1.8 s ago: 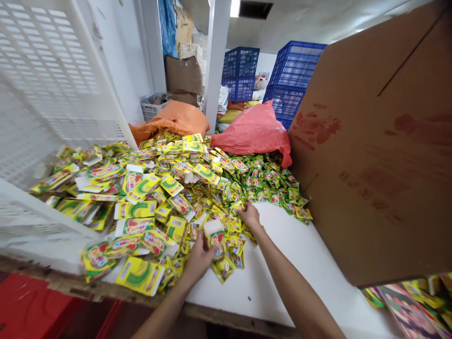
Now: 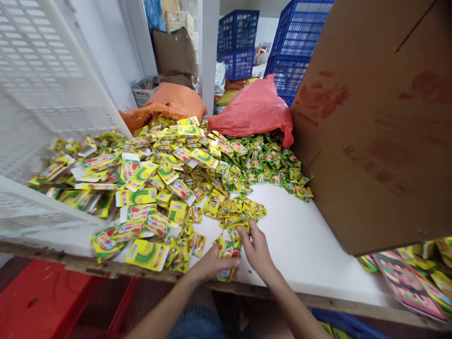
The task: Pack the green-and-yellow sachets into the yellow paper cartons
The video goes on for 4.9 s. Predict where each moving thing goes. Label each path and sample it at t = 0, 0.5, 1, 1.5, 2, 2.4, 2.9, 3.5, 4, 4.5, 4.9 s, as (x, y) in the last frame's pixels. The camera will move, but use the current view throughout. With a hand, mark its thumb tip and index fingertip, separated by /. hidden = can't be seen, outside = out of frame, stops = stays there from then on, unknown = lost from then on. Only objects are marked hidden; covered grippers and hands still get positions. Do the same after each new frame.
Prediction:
yellow paper carton: (227, 258) (229, 255) (228, 254) (229, 254) (231, 253) (233, 247) (229, 248) (227, 245) (227, 250) stops
smartphone in pink patterned case: (408, 283) (408, 283) (408, 283) (408, 283) (408, 283) (408, 283) (408, 283) (408, 283) (404, 276) (418, 269) (407, 268)
bunch of yellow sachets: (237, 237) (235, 234) (228, 233) hidden hidden hidden hidden hidden hidden hidden hidden
left hand: (241, 261)/(239, 253) (241, 257)/(241, 246) (237, 264)/(237, 256) (242, 266)/(240, 259) (243, 262)/(244, 257) (242, 257)/(238, 250) (237, 253)/(235, 243) (234, 248)/(232, 238) stops
right hand: (239, 226)/(238, 222) (239, 237)/(237, 235) (228, 236)/(226, 234) (229, 235)/(233, 239) (236, 238)/(240, 240) (241, 243)/(243, 239) (235, 239)/(239, 245) (233, 238)/(234, 245) (385, 272)/outside (426, 268)/(406, 270) (418, 267)/(390, 270)

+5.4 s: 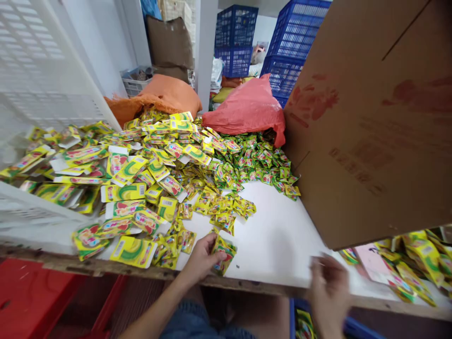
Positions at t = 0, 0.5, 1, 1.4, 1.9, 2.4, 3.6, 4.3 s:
yellow paper carton: (167, 208) (167, 208) (167, 208) (167, 208) (167, 208) (167, 208) (174, 206) (224, 249)
left hand: (229, 254)/(226, 242) (227, 253)/(220, 236) (226, 253)/(217, 238) (224, 250)/(217, 233) (220, 248)/(215, 238) (217, 247)/(220, 244) (182, 210)/(165, 190) (209, 246)/(207, 223)

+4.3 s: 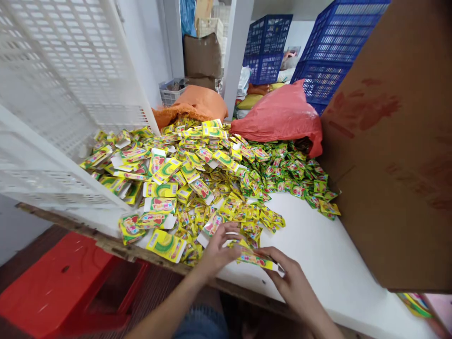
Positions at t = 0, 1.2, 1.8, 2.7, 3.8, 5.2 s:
yellow paper carton: (254, 258) (238, 238) (238, 237) (234, 239) (243, 247) (249, 256)
bunch of green sachets: hidden (277, 187) (308, 230) hidden hidden hidden
small bunch of green-and-yellow sachets: hidden hidden hidden (288, 222) (267, 230) hidden
left hand: (242, 251)/(238, 228) (245, 248)/(245, 238) (245, 245)/(244, 234) (245, 249)/(243, 240) (253, 261)/(250, 256) (254, 256)/(247, 243)
right hand: (262, 265)/(253, 254) (268, 190)/(273, 183) (305, 232)/(310, 226) (283, 226)/(282, 216) (269, 233)/(262, 222) (254, 252)/(253, 248)

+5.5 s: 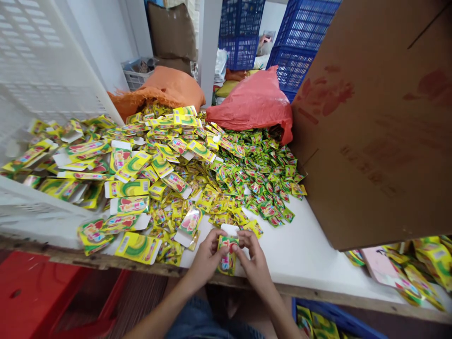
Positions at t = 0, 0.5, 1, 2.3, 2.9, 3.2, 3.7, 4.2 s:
yellow paper carton: (189, 226) (189, 226) (189, 226) (204, 228) (217, 242) (219, 247) stops
bunch of green sachets: hidden hidden hidden (275, 216) (243, 258) (236, 256) (230, 236) (222, 237)
left hand: (228, 247)/(226, 238) (227, 246)/(230, 243) (227, 245)/(232, 242) (213, 237)/(208, 222) (227, 247)/(227, 247) (228, 254)/(228, 249) (229, 262)/(227, 254) (230, 261)/(228, 254)
right hand: (235, 247)/(236, 237) (233, 249)/(229, 242) (232, 246)/(229, 244) (271, 212)/(271, 212) (244, 253)/(245, 246) (238, 263)/(235, 251) (232, 236)/(230, 234) (231, 240)/(225, 239)

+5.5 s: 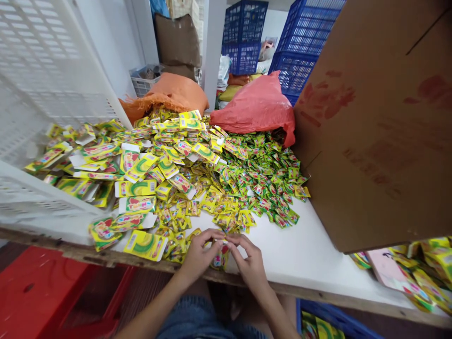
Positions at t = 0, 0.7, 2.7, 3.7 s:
yellow paper carton: (145, 245) (145, 245) (204, 240) (205, 242)
smartphone in pink patterned case: (388, 269) (388, 269) (411, 263) (404, 264)
left hand: (222, 241)/(226, 240) (214, 243)/(221, 236) (202, 230)/(200, 219) (204, 231)/(201, 218)
right hand: (231, 245)/(226, 241) (237, 247)/(231, 245) (427, 265)/(432, 265) (419, 264)/(420, 258)

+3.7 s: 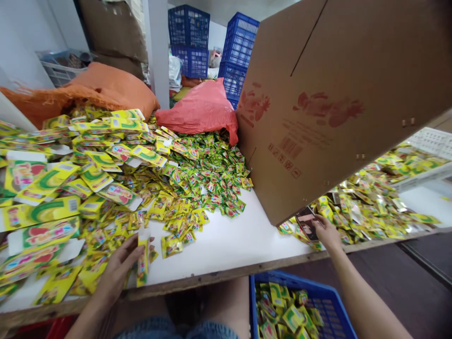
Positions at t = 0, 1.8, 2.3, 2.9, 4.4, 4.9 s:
smartphone in pink patterned case: (308, 224) (307, 221) (302, 230) (303, 231) (303, 236) (301, 235)
left hand: (144, 245)/(145, 231) (147, 245)/(147, 233) (150, 245)/(149, 232) (149, 245)/(148, 234) (145, 244)/(144, 234) (149, 245)/(150, 245)
right hand: (315, 222)/(316, 217) (301, 229)/(318, 217) (297, 237)/(310, 226) (297, 237)/(313, 227) (307, 247)/(319, 242) (308, 253)/(316, 248)

